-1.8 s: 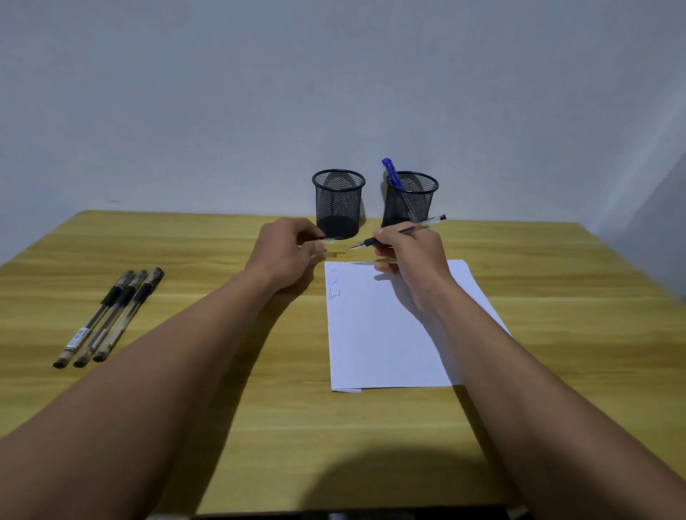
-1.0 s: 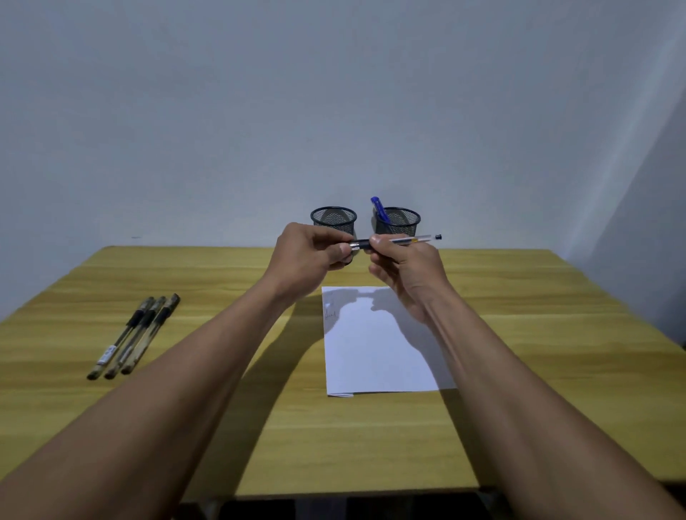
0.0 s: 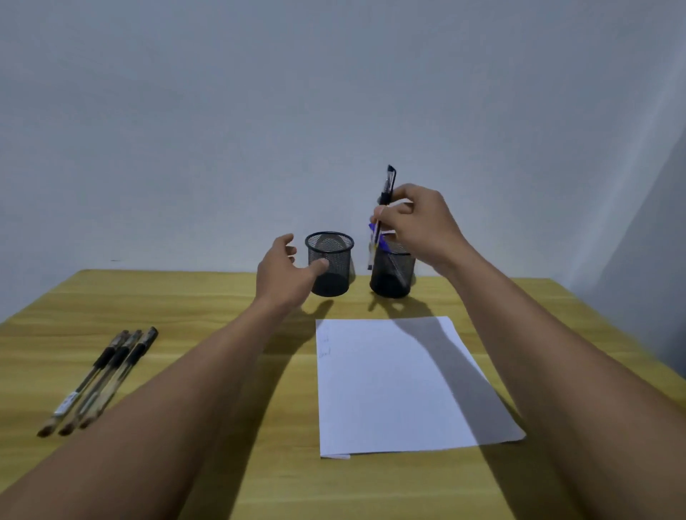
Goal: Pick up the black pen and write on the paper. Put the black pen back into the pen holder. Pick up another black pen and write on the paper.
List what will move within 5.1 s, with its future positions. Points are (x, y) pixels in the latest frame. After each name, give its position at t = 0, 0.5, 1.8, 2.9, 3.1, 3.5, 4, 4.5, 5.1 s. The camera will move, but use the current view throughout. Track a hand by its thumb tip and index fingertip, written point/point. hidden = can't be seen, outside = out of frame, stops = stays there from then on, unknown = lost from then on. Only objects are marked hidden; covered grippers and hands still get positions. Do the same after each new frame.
black gel pen: (381, 218) (338, 222) (339, 250) stops
black gel pen: (120, 376) (120, 376) (104, 386) (285, 275) (341, 268) (374, 280) (379, 309) (372, 312) (358, 339)
left hand: (325, 259)/(292, 236) (341, 272)/(319, 245) (111, 408)/(89, 387) (249, 301)/(230, 273) (299, 300)/(307, 306) (321, 284)/(326, 293) (316, 309)/(315, 305) (318, 350)/(309, 327) (325, 385)/(319, 338)
right hand: (378, 212)/(380, 212) (333, 216)/(338, 221) (139, 373)/(114, 350) (276, 293)/(280, 288) (321, 281)/(323, 279) (346, 281)/(348, 285) (356, 312)/(358, 317) (350, 315)/(344, 323) (330, 347)/(339, 357)

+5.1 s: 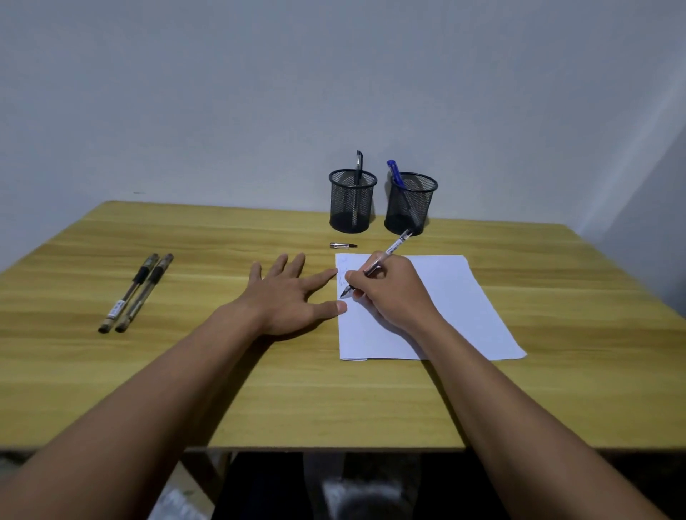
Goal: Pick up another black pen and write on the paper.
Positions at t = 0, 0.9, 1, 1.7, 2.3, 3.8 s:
black gel pen: (376, 265) (387, 261) (388, 261) (405, 240) (415, 212) (406, 133)
clear pen cap with black clip: (343, 246) (343, 246) (343, 246) (344, 244) (354, 218) hidden
left hand: (345, 304)/(337, 266) (345, 303)/(337, 266) (345, 303)/(337, 266) (336, 239)/(331, 237) (351, 223)/(349, 216) (364, 205)/(327, 174)
right hand: (349, 272)/(357, 282) (358, 272)/(366, 279) (361, 272)/(368, 278) (386, 244)/(384, 249) (393, 207)/(393, 210) (405, 128)/(403, 129)

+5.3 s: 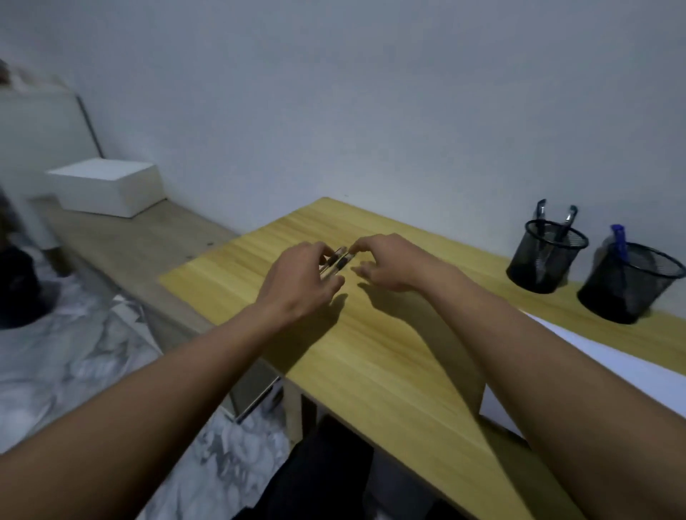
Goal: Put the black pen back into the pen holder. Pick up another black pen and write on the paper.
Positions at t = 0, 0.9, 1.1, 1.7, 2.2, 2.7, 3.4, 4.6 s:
black gel pen: (337, 267) (379, 260) (451, 232) (629, 291) (601, 299) (618, 314) (594, 310) (568, 355)
clear pen cap with black clip: hidden hidden hidden hidden hidden (521, 287) (528, 303) (528, 303)
left hand: (345, 274)/(334, 254) (365, 251)/(365, 245) (429, 235)/(417, 200) (548, 280)/(545, 286) (532, 285)/(531, 290) (511, 284)/(518, 285) (500, 313)/(501, 294) (493, 372)/(500, 326)
right hand: (359, 268)/(349, 252) (400, 269)/(395, 267) (455, 253)/(453, 253) (575, 281)/(576, 285) (560, 288)/(569, 293) (574, 306)/(570, 309) (560, 309)/(551, 310) (525, 352)/(535, 369)

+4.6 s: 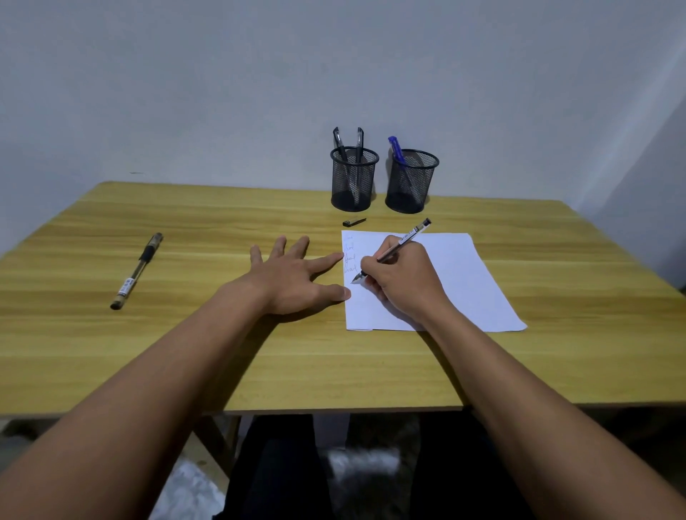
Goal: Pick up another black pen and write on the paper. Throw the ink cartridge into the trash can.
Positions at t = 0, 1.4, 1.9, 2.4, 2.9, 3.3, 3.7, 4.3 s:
black gel pen: (392, 250) (428, 199) (431, 183) (426, 181) (417, 173) (440, 187) (489, 192) outside
clear pen cap with black clip: (354, 222) (355, 220) (375, 191) hidden hidden hidden hidden hidden
left hand: (349, 290)/(341, 250) (353, 213)/(347, 219) (371, 190)/(372, 190) (375, 184)/(379, 186) (367, 173)/(373, 178) (399, 180)/(405, 182) (441, 181)/(435, 173) outside
right hand: (365, 262)/(376, 272) (407, 200)/(408, 207) (411, 179)/(413, 181) (406, 177)/(407, 178) (414, 163)/(402, 171) (451, 188)/(447, 184) (486, 193)/(476, 192) outside

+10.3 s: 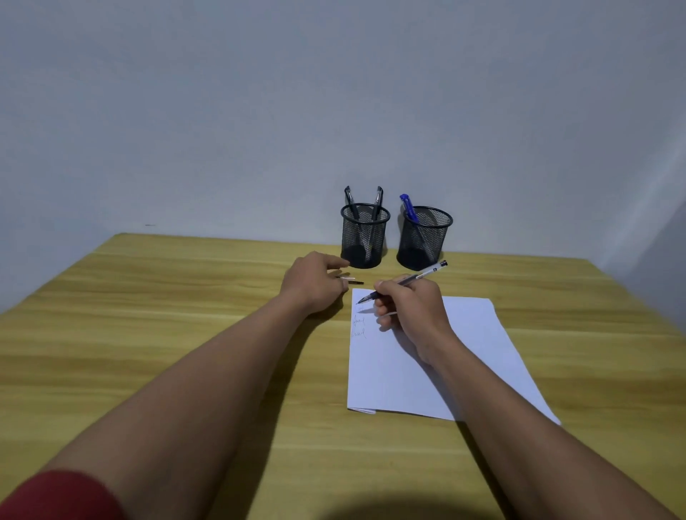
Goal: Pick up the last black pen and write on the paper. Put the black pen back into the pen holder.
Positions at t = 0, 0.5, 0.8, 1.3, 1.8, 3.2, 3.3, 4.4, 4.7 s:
black gel pen: (403, 282) (401, 293) (410, 313) (400, 319) (404, 319) (424, 255) (420, 254) (412, 252) (406, 245)
clear pen cap with black clip: (350, 281) (348, 285) (348, 285) (348, 285) (348, 285) (363, 267) (364, 266) hidden hidden
left hand: (345, 279)/(348, 264) (359, 362)/(353, 313) (360, 364)/(353, 315) (358, 367)/(349, 312) (358, 366)/(349, 313) (353, 268)/(356, 266) (355, 267)/(358, 265) (364, 252)/(368, 255) (377, 237)/(380, 237)
right hand: (376, 285)/(375, 299) (373, 299)/(369, 309) (377, 321)/(382, 335) (363, 328)/(371, 339) (369, 333)/(380, 342) (400, 254)/(398, 255) (397, 252)/(394, 253) (424, 243)/(411, 246) (404, 249)/(399, 250)

